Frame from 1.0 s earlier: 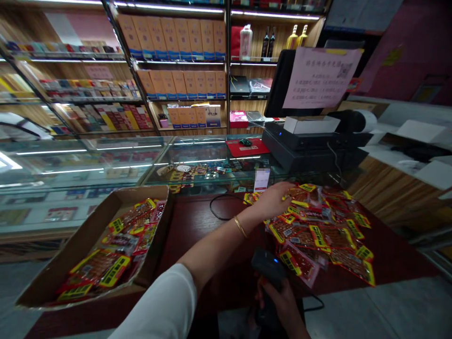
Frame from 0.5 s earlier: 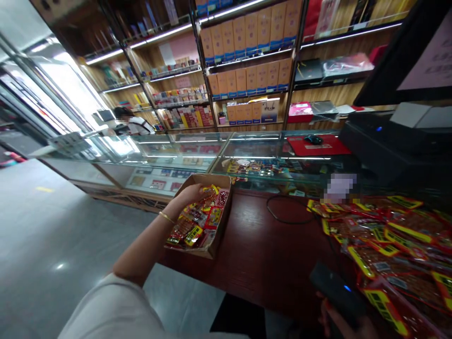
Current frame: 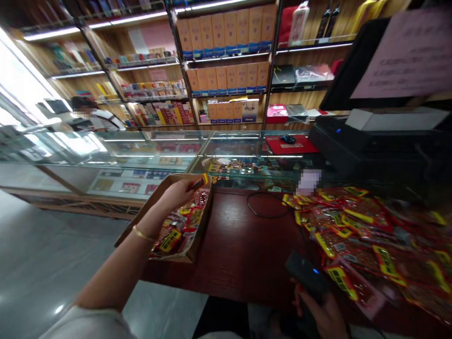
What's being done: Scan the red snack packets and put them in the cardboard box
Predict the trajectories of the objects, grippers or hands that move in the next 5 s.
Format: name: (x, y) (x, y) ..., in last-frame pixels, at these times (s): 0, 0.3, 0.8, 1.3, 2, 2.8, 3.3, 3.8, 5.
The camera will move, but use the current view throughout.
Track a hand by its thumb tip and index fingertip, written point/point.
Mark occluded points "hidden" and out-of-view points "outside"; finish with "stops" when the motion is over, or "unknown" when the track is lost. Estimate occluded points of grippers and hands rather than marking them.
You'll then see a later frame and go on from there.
black handheld barcode scanner: (307, 275) (309, 274) (324, 287) (313, 279) (321, 287) (323, 281) (307, 268) (308, 268) (307, 264)
red snack packet with yellow ends: (228, 212) (264, 226) (262, 243) (265, 245) (274, 248) (309, 207) hidden hidden hidden
right hand: (300, 286)/(293, 288) (299, 280)/(295, 295) (313, 297)/(317, 320) (304, 287)/(303, 299) (318, 302)/(310, 294) (312, 291)/(313, 308) (298, 272)/(293, 268) (298, 274)/(290, 271) (296, 270)/(297, 287)

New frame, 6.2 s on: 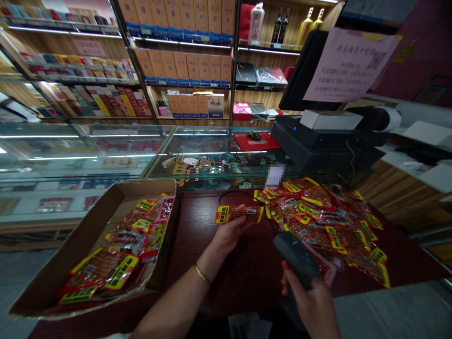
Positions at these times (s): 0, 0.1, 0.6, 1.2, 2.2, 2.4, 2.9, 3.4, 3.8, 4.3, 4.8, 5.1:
black handheld barcode scanner: (297, 259) (291, 256) (290, 268) (294, 271) (290, 268) (290, 266) (279, 268) (282, 267) (283, 266) (284, 269) (287, 270) (290, 278)
red snack packet with yellow ends: (239, 215) (240, 214) (264, 201) hidden hidden hidden hidden hidden hidden hidden hidden hidden
red snack packet with yellow ends: (135, 216) (135, 216) (135, 216) hidden hidden (256, 220) (242, 222) (239, 214) (243, 213) (240, 216) (234, 215) (239, 220)
left hand: (245, 217)/(243, 206) (245, 218)/(244, 208) (269, 201)/(267, 198) (234, 190)/(236, 177) unknown
right hand: (284, 266)/(281, 278) (281, 264)/(277, 276) (283, 275)/(275, 275) (283, 281)/(279, 281) (282, 273)/(274, 273) (283, 272)/(274, 271) (271, 278)/(273, 295) (275, 280)/(277, 296) (276, 278)/(279, 293) (277, 282)/(278, 294) (279, 282)/(280, 295) (284, 295)/(285, 299)

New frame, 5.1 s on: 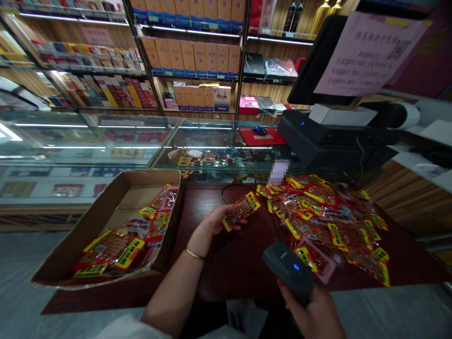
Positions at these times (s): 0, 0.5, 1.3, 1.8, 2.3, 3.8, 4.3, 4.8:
black handheld barcode scanner: (288, 269) (287, 269) (290, 261) (283, 264) (285, 261) (283, 262) (270, 276) (270, 278)
red snack packet with yellow ends: (241, 212) (242, 212) (326, 188) hidden hidden hidden hidden hidden
red snack packet with yellow ends: hidden hidden hidden hidden (114, 254) (216, 226) (225, 235) (231, 236)
left hand: (238, 210)/(245, 208) (238, 210)/(245, 208) (324, 193)/(325, 178) (148, 222)/(153, 211) (117, 252)/(122, 243) (217, 225)/(222, 223) (228, 233)/(229, 220) (233, 238)/(236, 225)
right hand: (281, 284)/(282, 288) (280, 283)/(283, 293) (285, 271)/(274, 269) (278, 282)/(272, 284) (278, 276)/(274, 274) (275, 277)/(269, 276) (268, 293)/(266, 286) (272, 296)/(270, 291)

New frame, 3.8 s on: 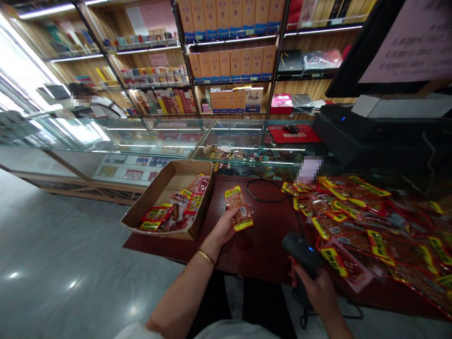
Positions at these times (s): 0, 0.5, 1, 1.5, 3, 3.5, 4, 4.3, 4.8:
black handheld barcode scanner: (303, 253) (287, 262) (287, 266) (287, 253) (293, 250) (295, 251) (299, 253) (292, 257) (291, 255)
red snack packet with yellow ends: (239, 209) (247, 218) (252, 221) (250, 220) hidden hidden hidden hidden hidden
small square red snack packet: hidden hidden hidden hidden (169, 209) (238, 211) (249, 216) (239, 207) (233, 204)
left hand: (240, 207)/(245, 208) (249, 216)/(251, 207) (254, 222)/(257, 212) (252, 219)/(254, 208) (170, 203)/(169, 205) (236, 213)/(236, 206) (247, 228)/(253, 213) (239, 214)/(228, 199) (233, 211)/(229, 206)
right hand: (292, 263)/(287, 265) (284, 275)/(282, 270) (287, 280)/(286, 277) (284, 264)/(283, 265) (289, 261)/(283, 264) (288, 261)/(283, 268) (290, 263)/(291, 278) (285, 268)/(288, 288) (282, 267)/(287, 289)

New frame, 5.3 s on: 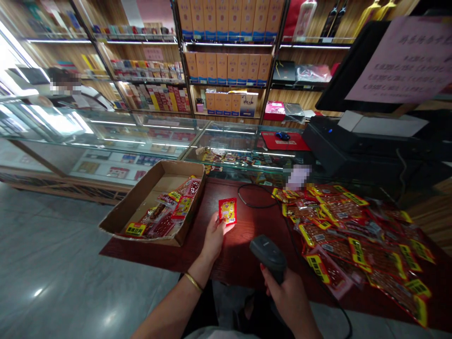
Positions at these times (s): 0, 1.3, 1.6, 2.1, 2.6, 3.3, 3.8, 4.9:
black handheld barcode scanner: (269, 256) (263, 249) (254, 237) (275, 244) (295, 255) (291, 254) (292, 256) (266, 263)
small square red snack packet: (227, 212) (232, 212) (234, 213) (235, 212) (332, 195) hidden hidden hidden
narrow dark red snack packet: hidden hidden hidden hidden hidden (152, 215) (158, 205) (236, 219)
left hand: (228, 220)/(226, 213) (233, 222)/(230, 213) (234, 223)/(232, 214) (237, 219)/(232, 214) (331, 198)/(332, 192) (158, 218)/(153, 214) (152, 203)/(163, 204) (229, 219)/(237, 216)
right hand: (263, 265)/(264, 281) (260, 258)/(259, 264) (251, 244)/(251, 250) (270, 251)/(265, 258) (286, 259)/(278, 260) (281, 264)/(279, 264) (281, 263)/(277, 263) (259, 275)/(261, 288)

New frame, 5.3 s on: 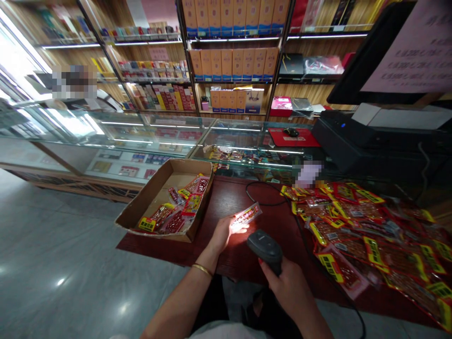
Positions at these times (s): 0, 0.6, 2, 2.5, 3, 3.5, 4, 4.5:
black handheld barcode scanner: (266, 250) (267, 244) (295, 256) (292, 252) (293, 253) (293, 253) (282, 247) (294, 249)
red snack packet with yellow ends: (156, 218) (156, 218) (158, 216) (175, 193) (209, 195) (243, 197) (257, 211) (259, 218)
left hand: (238, 216)/(246, 214) (239, 216)/(244, 211) (158, 225)/(162, 216) (171, 184)/(169, 180) unknown
right hand: (262, 260)/(259, 261) (262, 253)/(262, 262) (286, 265)/(281, 265) (286, 262)/(278, 261) (286, 261)/(279, 261) (285, 261)/(278, 261) (276, 254)/(276, 267) (288, 259)/(291, 265)

